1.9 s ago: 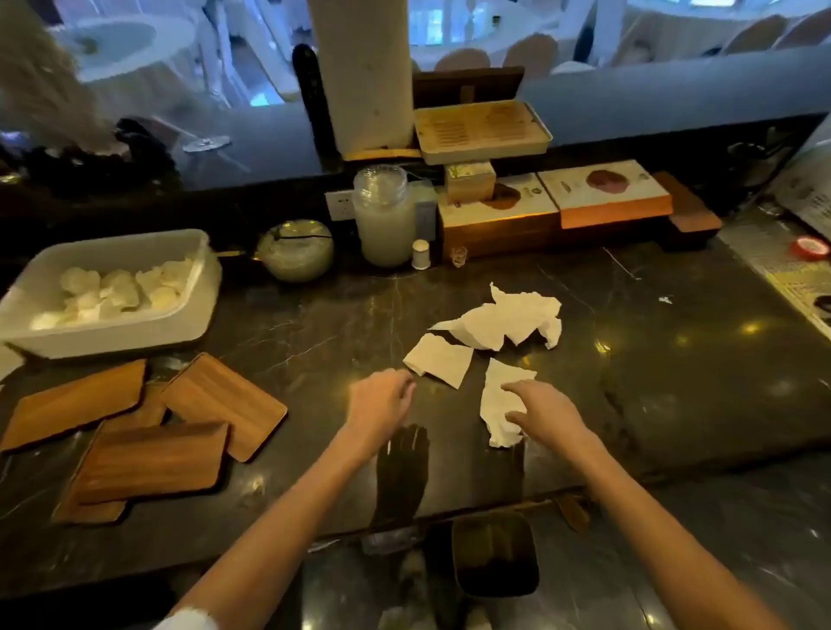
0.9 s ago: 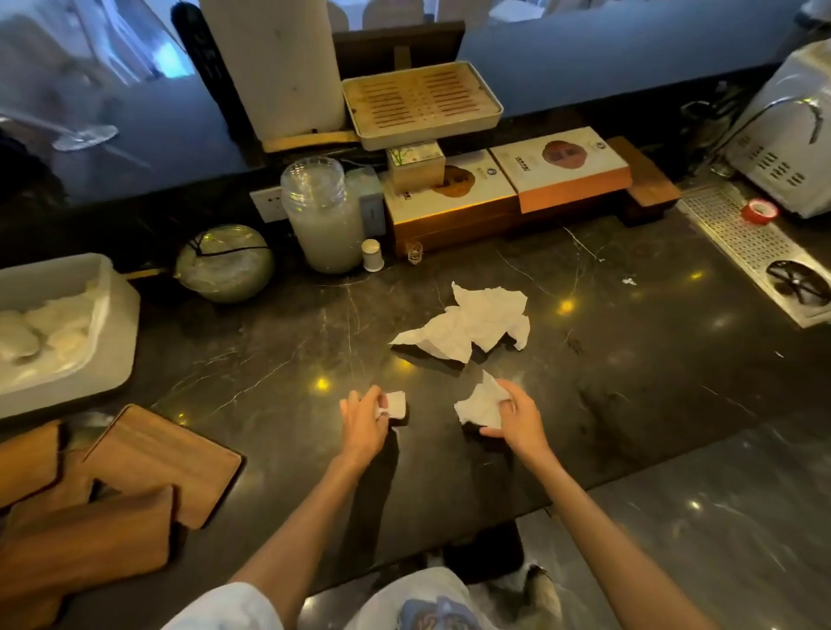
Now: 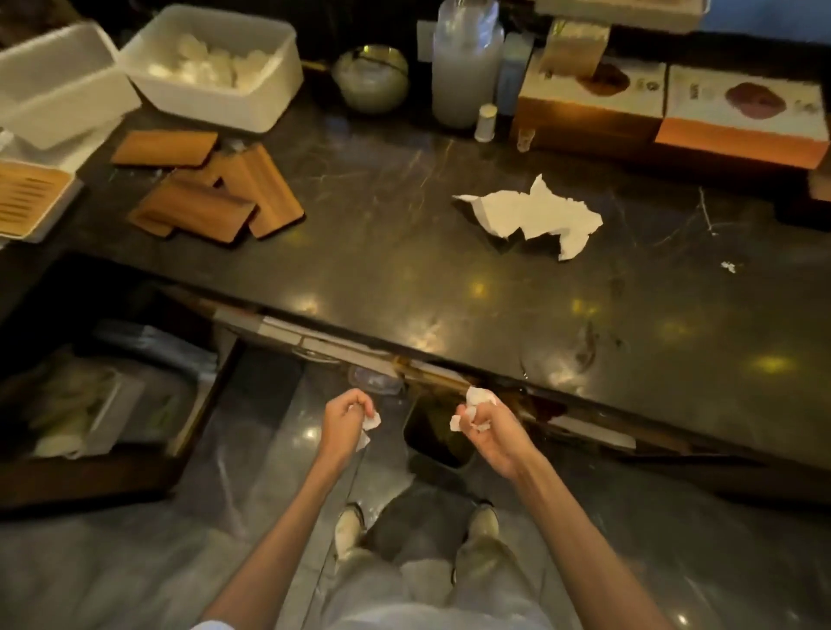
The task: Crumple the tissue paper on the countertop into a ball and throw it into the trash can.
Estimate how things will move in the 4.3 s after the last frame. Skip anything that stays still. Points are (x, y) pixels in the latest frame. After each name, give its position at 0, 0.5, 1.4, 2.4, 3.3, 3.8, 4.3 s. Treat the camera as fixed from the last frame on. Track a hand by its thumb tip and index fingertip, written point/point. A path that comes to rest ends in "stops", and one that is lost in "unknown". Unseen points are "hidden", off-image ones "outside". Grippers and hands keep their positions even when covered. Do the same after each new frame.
small square white tissue: (367, 426) (386, 432) (441, 424) stops
oblong white tissue: (475, 407) (442, 437) (453, 433) stops
pointed white tissue: (500, 212) (500, 212) (500, 212) (500, 212) (501, 211) (488, 223) (436, 255)
large ragged white tissue: (561, 217) (561, 217) (561, 217) (561, 217) (549, 213) (545, 239) (546, 278)
left hand: (364, 414)/(374, 417) (379, 430)/(388, 419) (435, 424)/(438, 413) (385, 423)/(392, 400) (512, 205)/(517, 184) (482, 215)/(489, 208) (427, 246)/(437, 246)
right hand: (472, 420)/(466, 393) (436, 439)/(439, 426) (451, 436)/(466, 429) (454, 448)/(473, 419) (556, 208)/(570, 195) (557, 233)/(562, 225) (547, 285)/(539, 276)

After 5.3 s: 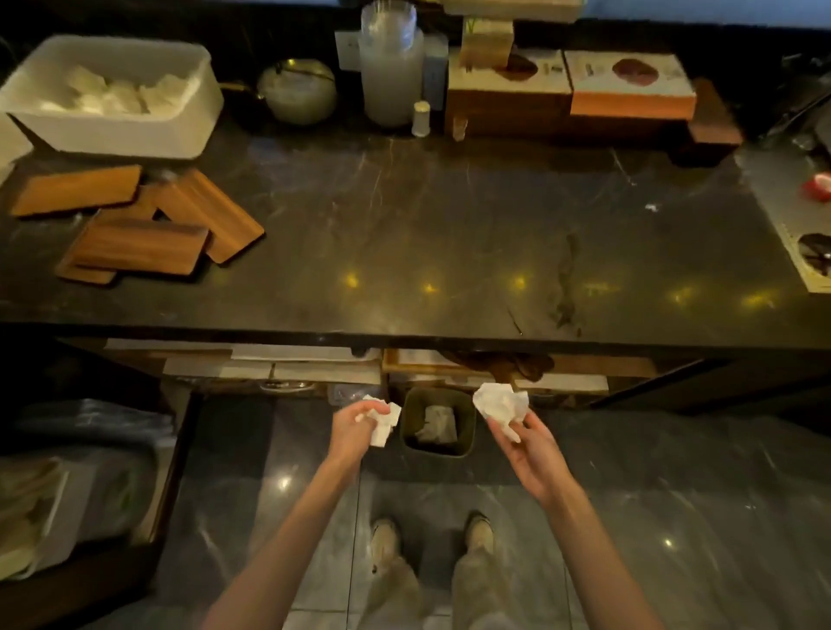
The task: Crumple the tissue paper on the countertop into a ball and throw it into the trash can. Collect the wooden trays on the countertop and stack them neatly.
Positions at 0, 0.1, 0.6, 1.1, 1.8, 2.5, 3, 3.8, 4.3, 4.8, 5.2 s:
pointed white tissue: (383, 421) (388, 421) (416, 440) (422, 436) (420, 421) (424, 426) (424, 426) (424, 426) (424, 426) (424, 426) hidden
large ragged white tissue: (501, 407) (496, 416) (483, 441) (463, 435) (456, 436) (442, 424) (442, 424) (442, 424) (442, 424) (442, 424) hidden
left hand: (377, 421)/(392, 414) (383, 426)/(399, 415) (413, 439)/(420, 428) (420, 429)/(427, 430) (427, 423)/(429, 421) (426, 434)/(435, 412) (423, 437)/(418, 417) (416, 446)/(403, 413) (201, 401)/(189, 372) (37, 367)/(41, 348) (80, 238)/(80, 228)
right hand: (506, 418)/(502, 401) (500, 430)/(494, 414) (481, 446)/(480, 437) (458, 436)/(460, 436) (452, 440)/(457, 431) (444, 428)/(457, 412) (450, 447)/(462, 418) (531, 424)/(522, 376) (353, 356)/(354, 311) (200, 326)/(214, 296) (216, 230)/(233, 219)

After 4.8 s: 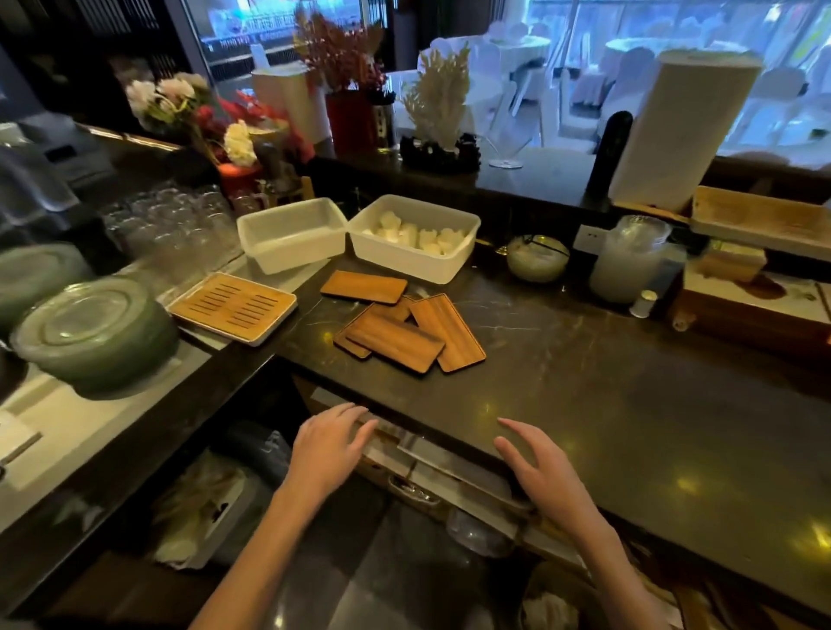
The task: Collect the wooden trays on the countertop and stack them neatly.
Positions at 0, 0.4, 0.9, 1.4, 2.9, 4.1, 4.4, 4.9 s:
light brown wooden tray: (448, 331) (448, 331) (448, 331) (448, 329) (585, 422) (596, 421) stops
dark striped wooden tray: (395, 340) (395, 340) (395, 340) (395, 340) (395, 340) (399, 341) (398, 344) (422, 333)
left hand: (373, 423)/(369, 407) (409, 336)/(403, 327) (432, 284)/(428, 288) (425, 297)/(427, 296) (535, 394)/(529, 391) (362, 308)/(360, 314) (356, 316)/(357, 316) (388, 296)/(390, 295)
right hand: (496, 441)/(498, 416) (491, 358)/(497, 351) (473, 347)/(475, 359) (461, 351)/(467, 352) (644, 440)/(655, 439) (447, 346)/(450, 348) (436, 354)/(437, 357) (472, 357)/(467, 365)

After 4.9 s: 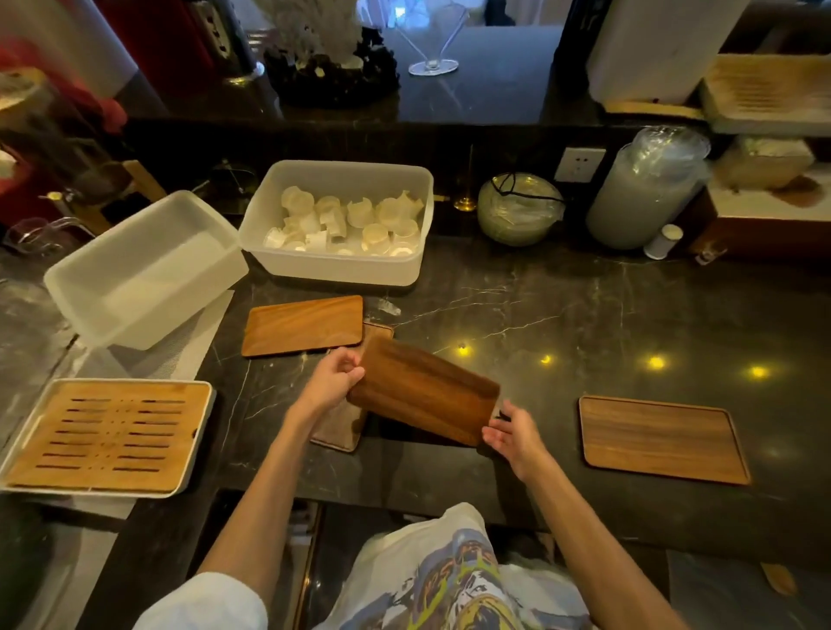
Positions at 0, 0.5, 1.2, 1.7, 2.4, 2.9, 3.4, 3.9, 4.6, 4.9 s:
dark striped wooden tray: (423, 391) (576, 417) (644, 439) (629, 434) (628, 434) (672, 428) stops
dark brown wooden tray: (348, 396) (348, 396) (348, 396) (348, 396) (348, 396) (348, 396) (344, 390) (385, 416) (630, 429) (647, 430)
left hand: (362, 367)/(364, 366) (529, 370)/(534, 352) (598, 420)/(599, 408) (586, 426)/(582, 412) (585, 426)/(580, 415) (445, 389)/(445, 383) (296, 427)/(278, 433) (325, 440)/(298, 436) (563, 403)/(559, 396) (585, 404)/(582, 399)
right hand: (504, 406)/(494, 410) (671, 448)/(667, 431) (757, 454)/(755, 444) (746, 446)/(741, 434) (749, 446)/(744, 433) (553, 395)/(549, 382) (368, 345)/(373, 324) (438, 386)/(446, 381) (726, 447)/(727, 442) (748, 449)/(746, 444)

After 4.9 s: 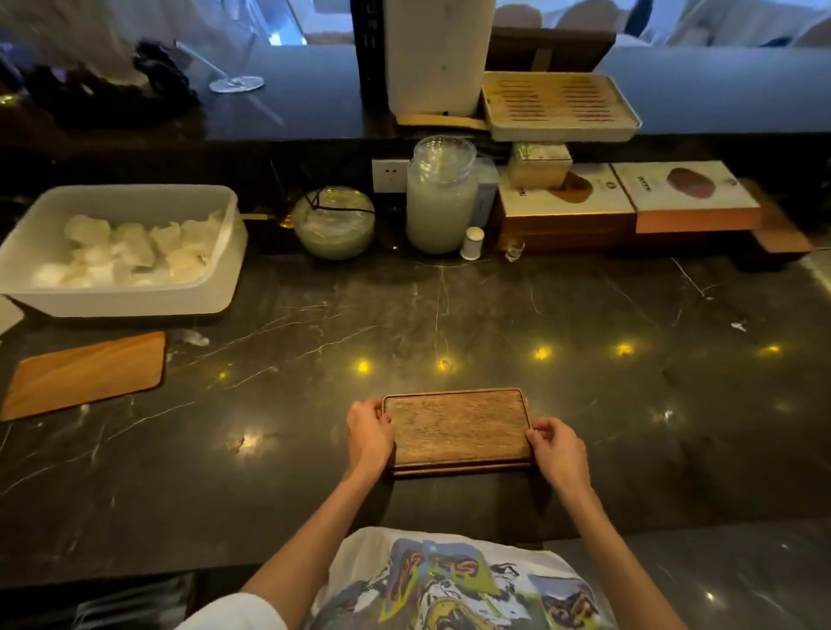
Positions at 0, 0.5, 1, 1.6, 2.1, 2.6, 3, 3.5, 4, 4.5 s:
dark brown wooden tray: (457, 427) (460, 433) (461, 435) (483, 430) (483, 430) (483, 430) (483, 430) (483, 430) (483, 430) hidden
orange-brown wooden tray: (84, 374) (84, 374) (84, 374) (84, 374) (84, 374) (85, 373) (88, 383) (135, 414) (374, 418) (465, 432)
left hand: (386, 413)/(387, 407) (390, 421)/(391, 415) (400, 425)/(399, 416) (380, 419)/(366, 406) (87, 407)/(101, 414) outside outside/(4, 394) (48, 407)/(55, 381) (298, 409)/(304, 399) (396, 430)/(394, 414)
right hand: (531, 432)/(532, 427) (536, 435)/(539, 425) (533, 424)/(540, 414) (511, 412)/(523, 405) (195, 377)/(197, 382) (139, 363)/(160, 353) (153, 377)/(159, 367) (221, 383)/(214, 399) (442, 413)/(454, 401) (539, 431)/(540, 415)

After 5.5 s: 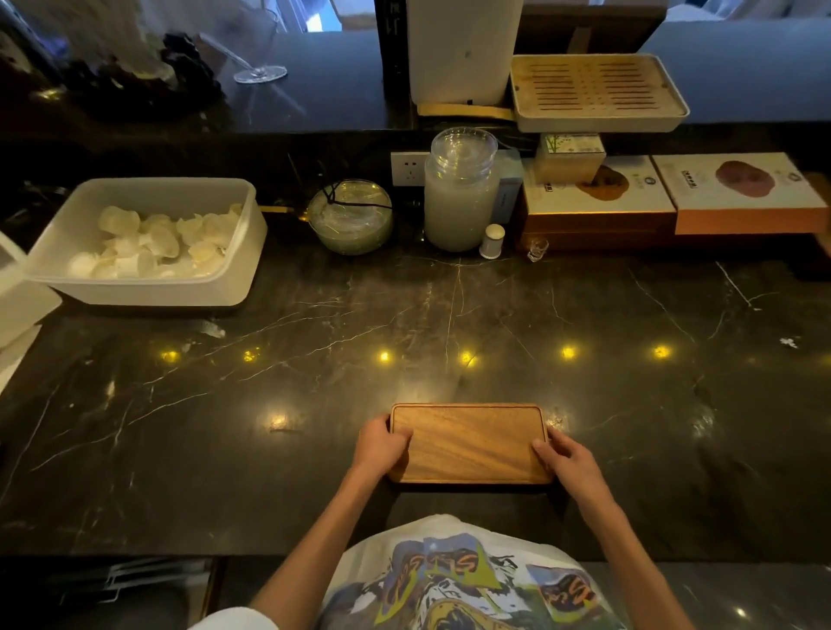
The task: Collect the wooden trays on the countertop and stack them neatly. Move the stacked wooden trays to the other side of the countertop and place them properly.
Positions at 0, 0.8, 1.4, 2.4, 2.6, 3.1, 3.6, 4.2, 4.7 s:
dark striped wooden tray: hidden (470, 407) (469, 412) (469, 420) (466, 425) (465, 391) hidden hidden hidden
dark brown wooden tray: hidden (469, 398) (468, 403) (467, 413) (465, 420) (463, 386) hidden hidden hidden
orange-brown wooden tray: (469, 443) (470, 391) (469, 397) (468, 404) (466, 409) (464, 380) (474, 423) (482, 446) outside
left hand: (407, 427)/(401, 418) (402, 422)/(396, 392) (458, 420)/(449, 388) (420, 437)/(406, 405) (417, 442)/(403, 410) (422, 421)/(403, 388) (424, 408)/(407, 409) (423, 432)/(406, 416) (548, 572)/(520, 527)
right hand: (535, 442)/(546, 426) (533, 427)/(537, 396) (502, 431)/(535, 367) (512, 443)/(520, 405) (511, 446)/(519, 409) (507, 424)/(519, 391) (520, 428)/(524, 421) (538, 417)/(539, 409) outside

